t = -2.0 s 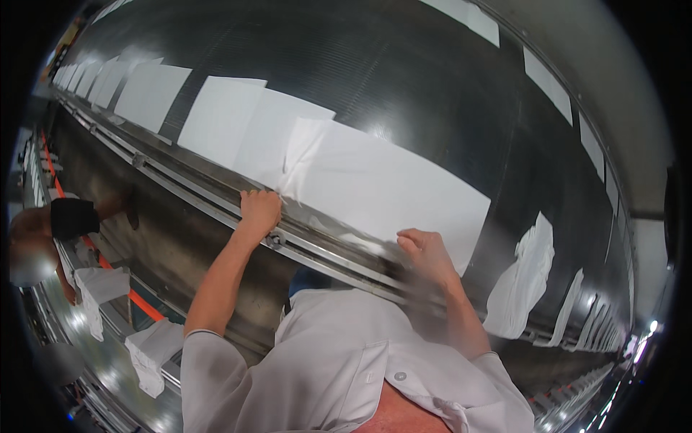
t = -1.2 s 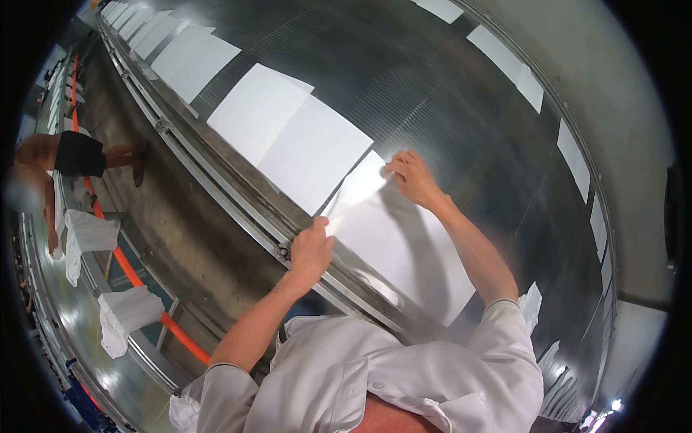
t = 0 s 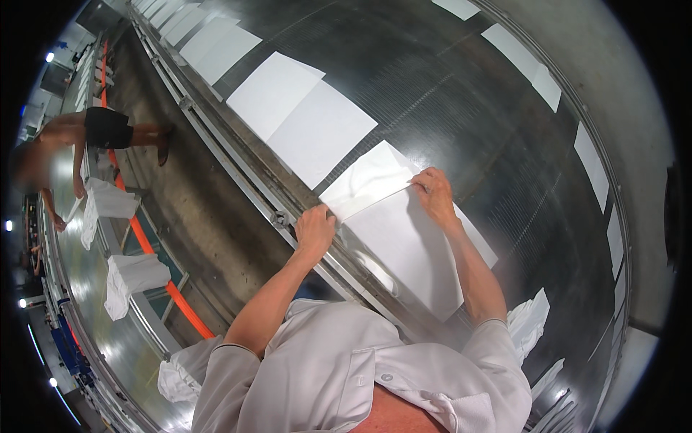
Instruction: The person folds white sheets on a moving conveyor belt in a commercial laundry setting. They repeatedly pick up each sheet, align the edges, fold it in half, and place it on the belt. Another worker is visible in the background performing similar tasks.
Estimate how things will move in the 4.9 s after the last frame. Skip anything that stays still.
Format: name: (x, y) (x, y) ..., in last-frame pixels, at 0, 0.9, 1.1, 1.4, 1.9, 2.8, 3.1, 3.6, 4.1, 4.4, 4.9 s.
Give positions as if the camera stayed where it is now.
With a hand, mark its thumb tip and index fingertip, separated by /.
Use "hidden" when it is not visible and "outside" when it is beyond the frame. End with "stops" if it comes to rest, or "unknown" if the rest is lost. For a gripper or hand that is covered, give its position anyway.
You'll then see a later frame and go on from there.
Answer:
white fabric sheet: (398, 222) (399, 222) (402, 223) (409, 227) (419, 232) (420, 232) (416, 238) (434, 246) stops
white fabric sheet: (527, 325) (527, 325) (527, 325) (527, 325) (527, 325) (527, 325) (527, 325) (527, 325) (527, 325) (504, 378) (501, 348)
left hand: (330, 217)/(327, 210) (329, 217)/(325, 220) (336, 236)/(334, 236) (372, 270)/(369, 268) (397, 276)/(393, 272) (390, 262)/(383, 251) (362, 250)/(353, 222) (355, 240)/(349, 220) (357, 230)/(348, 209) (366, 244)/(359, 220) (507, 305)/(502, 290)
right hand: (416, 185)/(413, 182) (416, 183)/(413, 181) (419, 183)/(416, 181) (439, 189)/(435, 187) (461, 197)/(455, 194) (458, 188)/(468, 176) (405, 190)/(428, 168) (359, 243)/(376, 212) (388, 288)/(412, 270) (463, 369)/(471, 366) (532, 337)/(535, 335)

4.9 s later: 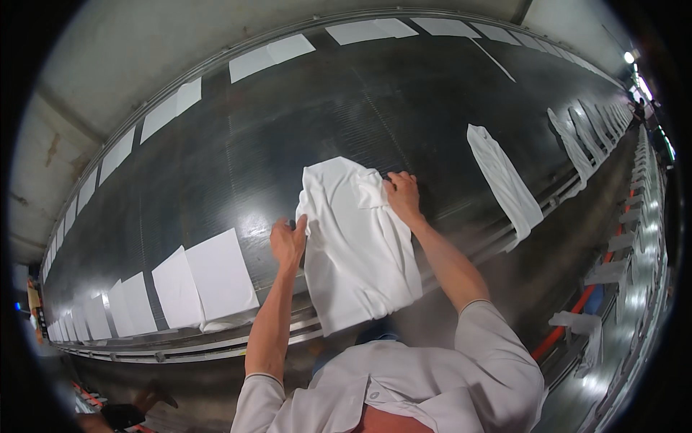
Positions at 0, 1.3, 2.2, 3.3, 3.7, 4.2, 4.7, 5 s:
white fabric sheet: (355, 240) (352, 253) (363, 240) (361, 208) (358, 218) (365, 226) stops
left hand: (300, 222)/(287, 221) (256, 273)/(232, 276) (272, 284)/(280, 282) (215, 233)/(223, 226) (233, 256)/(241, 254) (232, 270)/(241, 267) (234, 278)/(240, 275) (235, 278)/(240, 277)
right hand: (387, 183)/(388, 176) (424, 159)/(430, 161) (432, 210)/(427, 207) (437, 168)/(435, 173) (419, 207)/(418, 212) (421, 217)/(418, 223) (421, 221)/(419, 227) (420, 224)/(420, 229)

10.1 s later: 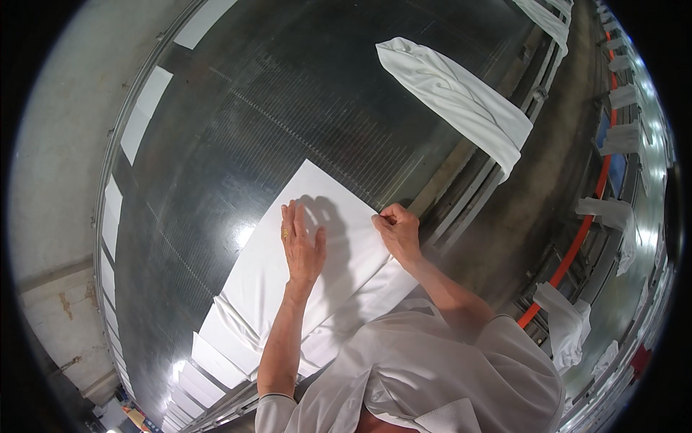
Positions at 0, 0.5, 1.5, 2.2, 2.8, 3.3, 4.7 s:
white fabric sheet: (311, 271) (302, 270) (295, 277) (307, 274) (314, 320) (302, 299) (275, 294)
left hand: (319, 230)/(300, 204) (364, 215)/(333, 187) (344, 192)/(315, 166) (314, 365)/(316, 361) (314, 391)/(317, 390) (289, 351)/(280, 342) (276, 342)/(272, 344)
right hand: (374, 216)/(380, 220) (376, 216)/(382, 220) (391, 238)/(398, 222) (418, 273)/(415, 270) (429, 302)/(422, 296) (363, 276)/(358, 269) (227, 295)/(226, 298)

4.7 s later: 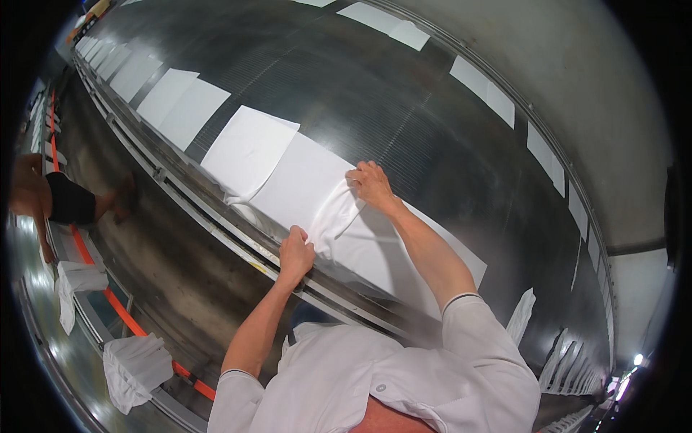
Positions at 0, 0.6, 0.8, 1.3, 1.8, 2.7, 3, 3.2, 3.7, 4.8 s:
white fabric sheet: (384, 247) (405, 255) (404, 257) (402, 256) (399, 257) (418, 263) (421, 264) (420, 264) (422, 265) (426, 264)
left hand: (308, 243)/(302, 237) (351, 276)/(346, 275) (350, 277)/(345, 273) (352, 274)/(346, 271) (348, 274)/(344, 274) (404, 307)/(398, 307) (415, 310)/(408, 310) (419, 310)/(412, 311) (423, 313)/(416, 315) (348, 281)/(343, 276)
right hand: (358, 183)/(352, 180) (404, 204)/(401, 201) (390, 203)/(394, 203) (396, 198)/(397, 196) (393, 198)/(397, 196) (432, 213)/(432, 208) (442, 220)/(442, 215) (447, 223)/(447, 220) (451, 228)/(452, 225) (416, 304)/(421, 289)

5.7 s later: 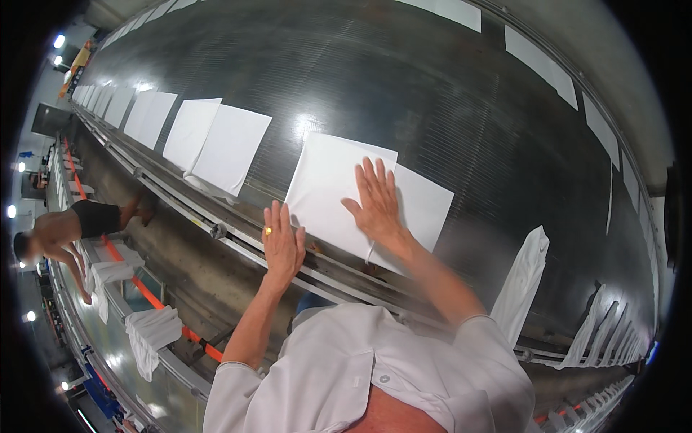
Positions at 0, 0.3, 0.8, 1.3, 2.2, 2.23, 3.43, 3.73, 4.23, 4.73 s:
left hand: (298, 229)/(283, 207) (299, 235)/(283, 214) (294, 234)/(285, 219) (300, 230)/(288, 215) (287, 235)/(269, 221) (288, 242)/(269, 228) (404, 298)/(400, 296) (400, 272)/(390, 272) (391, 271)/(386, 271) (399, 272)/(391, 272)
right hand: (346, 200)/(359, 169) (326, 192)/(340, 159) (288, 193)/(293, 166) (401, 290)/(395, 283) (409, 273)/(419, 242) (413, 272)/(426, 242) (511, 342)/(515, 339) (513, 331)/(515, 328) (515, 325)/(516, 321) (503, 311)/(509, 303)

